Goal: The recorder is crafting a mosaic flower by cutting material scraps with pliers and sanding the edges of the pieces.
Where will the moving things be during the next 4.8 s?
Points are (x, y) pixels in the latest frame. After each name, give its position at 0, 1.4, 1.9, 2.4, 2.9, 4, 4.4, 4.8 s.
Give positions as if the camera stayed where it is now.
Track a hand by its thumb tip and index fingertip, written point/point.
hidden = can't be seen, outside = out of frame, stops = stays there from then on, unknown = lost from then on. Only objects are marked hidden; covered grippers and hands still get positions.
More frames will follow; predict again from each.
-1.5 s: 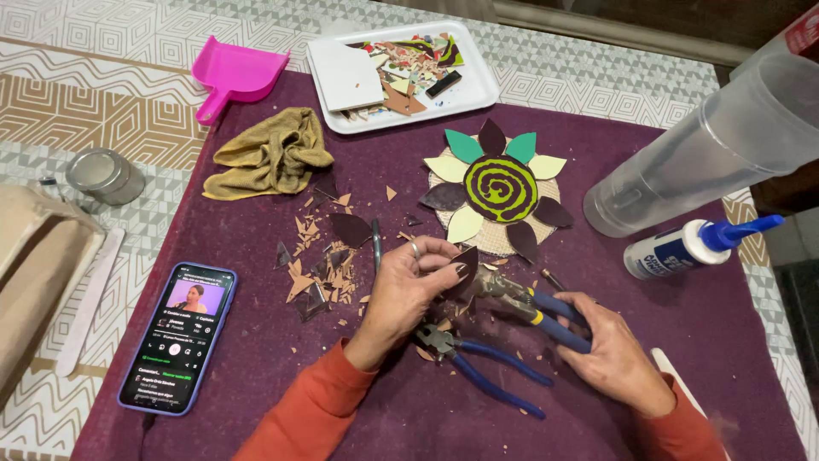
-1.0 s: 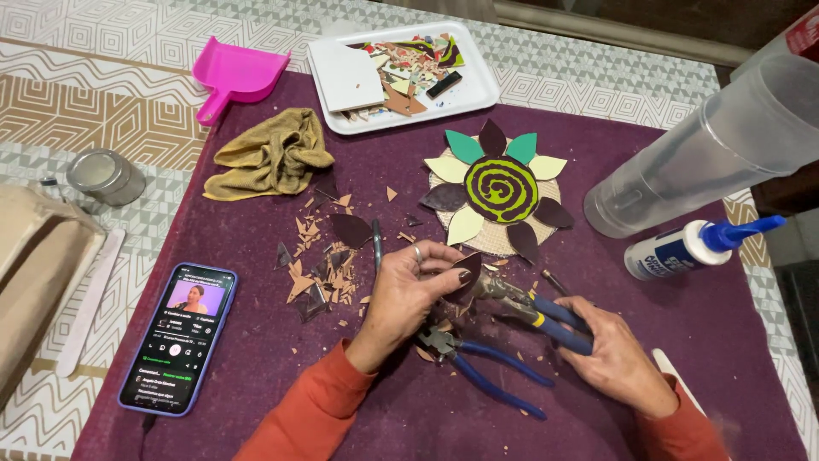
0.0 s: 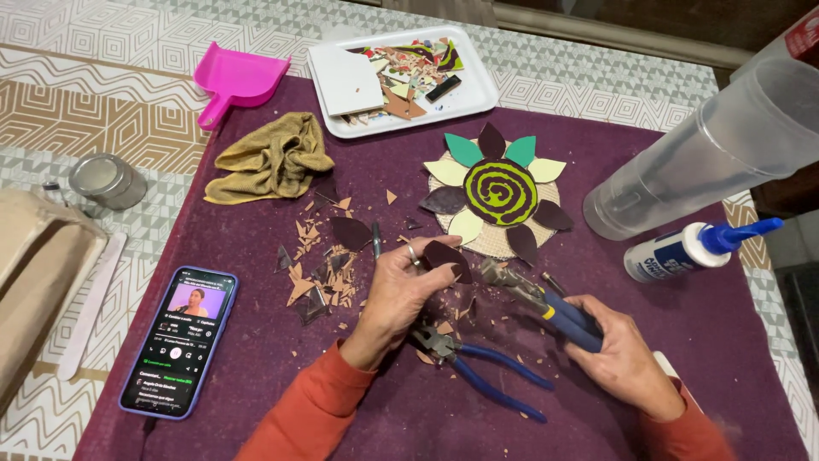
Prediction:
dark petal-shaped tile: (447, 260) (451, 261) (454, 263) (460, 266) (458, 272) (450, 266) stops
tile nippers with blue and yellow handles: (541, 301) (532, 308) stops
left hand: (456, 271)/(459, 242) (453, 273)/(450, 253) (458, 272)/(460, 260) (464, 279)/(472, 259) (461, 282)/(471, 259) (457, 274)/(454, 255) (459, 278)/(460, 261) (457, 277)/(460, 258)

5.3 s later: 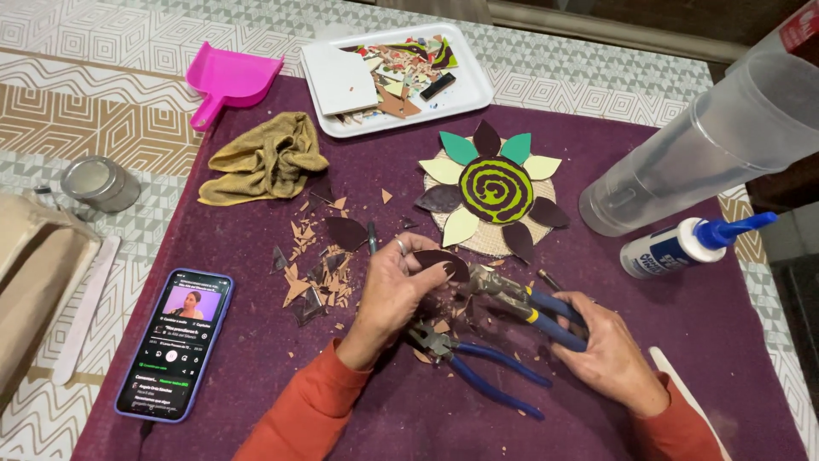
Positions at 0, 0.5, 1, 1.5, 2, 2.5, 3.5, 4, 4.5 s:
left hand: (446, 269)/(440, 251) (450, 270)/(441, 252) (453, 274)/(447, 257) (453, 272)/(447, 252) (451, 268)/(456, 248) (457, 272)/(458, 257) (453, 273)/(459, 252) (459, 276)/(458, 258) (458, 281)/(438, 243)

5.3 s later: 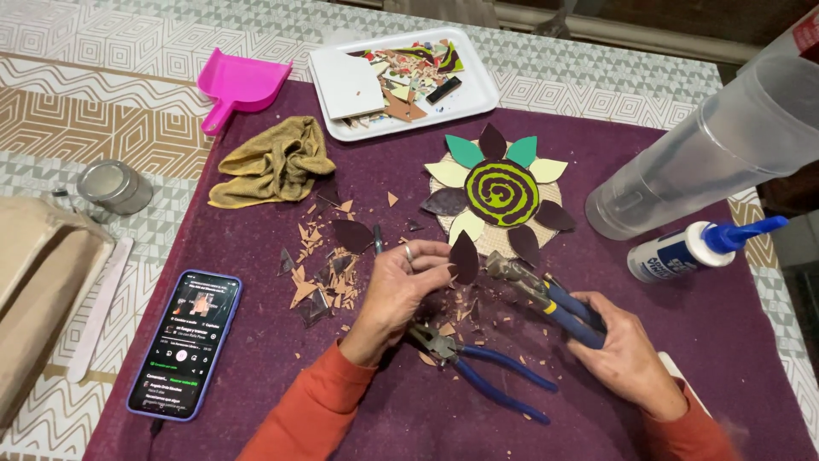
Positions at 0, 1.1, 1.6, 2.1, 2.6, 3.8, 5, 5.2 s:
dark petal-shaped tile: (463, 257) (454, 260) (462, 264) (440, 257) (391, 174) (388, 168) stops
tile nippers with blue and yellow handles: (544, 296) (542, 298) (548, 295) (545, 296) (509, 329) (573, 295) (617, 285) (625, 296)
left hand: (451, 269)/(452, 251) (449, 268)/(449, 249) (457, 274)/(453, 254) (440, 252)/(438, 237) (379, 173)/(374, 153) (437, 210)/(411, 186) (310, 251)/(308, 243) (319, 271)/(316, 254)
right hand: (573, 341)/(571, 300) (570, 345)/(569, 298) (573, 343)/(573, 299) (559, 330)/(571, 289) (556, 324)/(558, 299) (569, 297)/(590, 265) (602, 321)/(642, 298) (617, 337)/(659, 320)

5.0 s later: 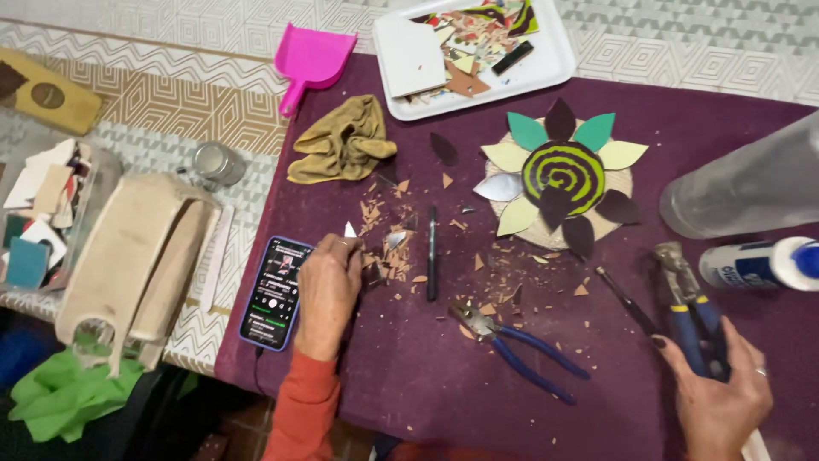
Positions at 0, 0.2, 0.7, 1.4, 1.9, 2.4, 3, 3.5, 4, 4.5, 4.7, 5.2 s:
dark petal-shaped tile: (443, 149) (443, 149) (443, 149) (443, 149) (443, 149) (443, 149) (443, 149) (447, 140) (452, 130) (449, 141) stops
small handful of tile shards: hidden hidden hidden (401, 241) (420, 235) (424, 223) (465, 68) (473, 80) stops
handful of brown tile shards: hidden hidden hidden hidden hidden hidden hidden hidden hidden hidden (395, 190) (417, 217)
left hand: (355, 252)/(354, 243) (364, 269)/(361, 253) (362, 294)/(344, 257) (332, 299)/(330, 268) (338, 265)/(335, 239) (380, 257)/(375, 220) (326, 246)/(323, 223) (358, 181)/(365, 161) (377, 190)/(380, 168) (322, 202)/(326, 191) (327, 200)/(329, 205) (352, 233)/(328, 233)
right hand: (659, 341)/(715, 326) (677, 356)/(735, 349) (459, 302)/(443, 284) (393, 250)/(381, 234) (421, 214)/(400, 216) (438, 193)/(416, 199) (467, 69)/(459, 54) (420, 160)/(415, 148) (457, 138)/(456, 125) (392, 204)/(392, 193) (387, 196)/(388, 183) (410, 230)/(411, 218)

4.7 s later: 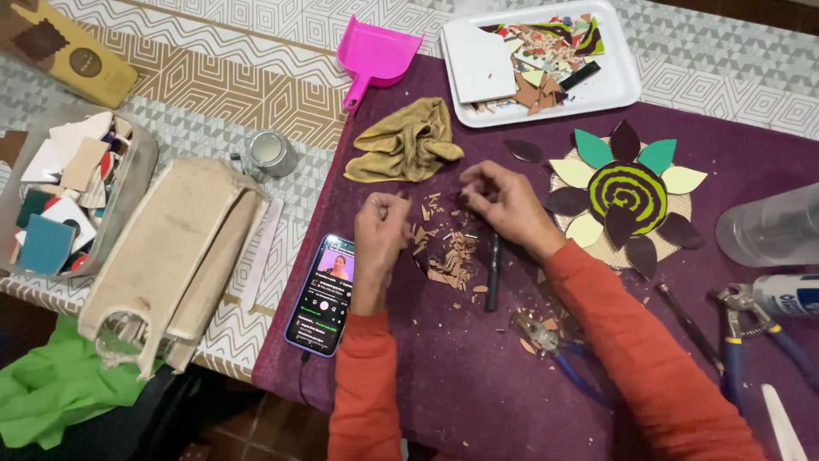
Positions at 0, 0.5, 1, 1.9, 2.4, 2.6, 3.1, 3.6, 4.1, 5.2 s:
handful of brown tile shards: (473, 196) (490, 224) (484, 226) (457, 238) (446, 242) (443, 248) (442, 254) (441, 207) (457, 208) (501, 235)
left hand: (405, 201)/(404, 206) (420, 235)/(395, 234) (365, 258)/(349, 248) (356, 285)/(316, 282) (360, 288)/(316, 282) (358, 288)/(315, 283) (405, 248)/(392, 241) (410, 241)/(398, 241) (409, 258)/(403, 257) (405, 225)/(412, 215)
right hand: (465, 201)/(467, 189) (481, 237)/(482, 225) (476, 213)/(476, 224) (455, 241)/(449, 231) (445, 255)/(437, 232) (441, 259)/(434, 236) (446, 263)/(452, 250) (440, 198)/(434, 203) (440, 196)/(439, 201) (509, 232)/(513, 227)

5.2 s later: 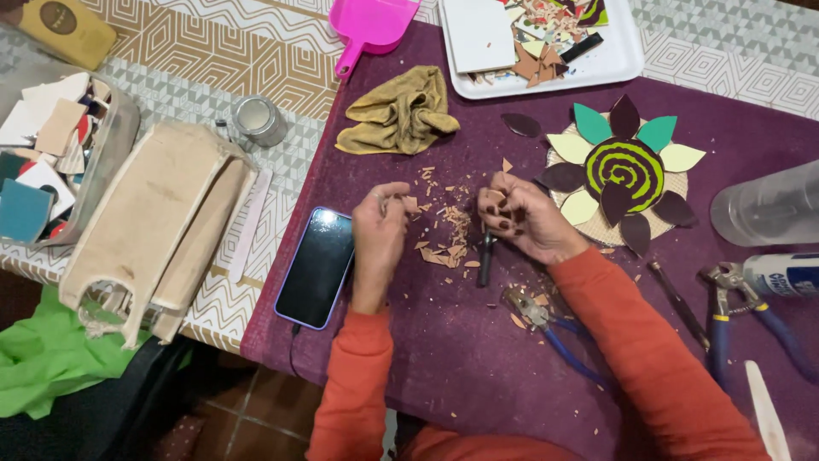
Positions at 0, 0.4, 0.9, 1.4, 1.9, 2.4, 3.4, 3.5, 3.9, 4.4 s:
handful of brown tile shards: (499, 209) (479, 226) (470, 240) (528, 228) (489, 253) (498, 245) (534, 122) (561, 63) outside (588, 38)
left hand: (401, 198)/(407, 188) (422, 204)/(403, 197) (414, 224)/(417, 220) (443, 258)/(436, 246) (445, 257)/(436, 253) (443, 252)/(435, 248) (528, 119)/(539, 77) (489, 129)/(488, 91) (462, 138)/(463, 109) (452, 144)/(456, 116)
right hand: (507, 205)/(512, 200) (473, 213)/(471, 225) (460, 253)/(462, 242) (522, 205)/(516, 214) (479, 262)/(481, 252) (490, 252)/(494, 252) (546, 92)/(533, 89) (570, 46)/(558, 38) outside outside

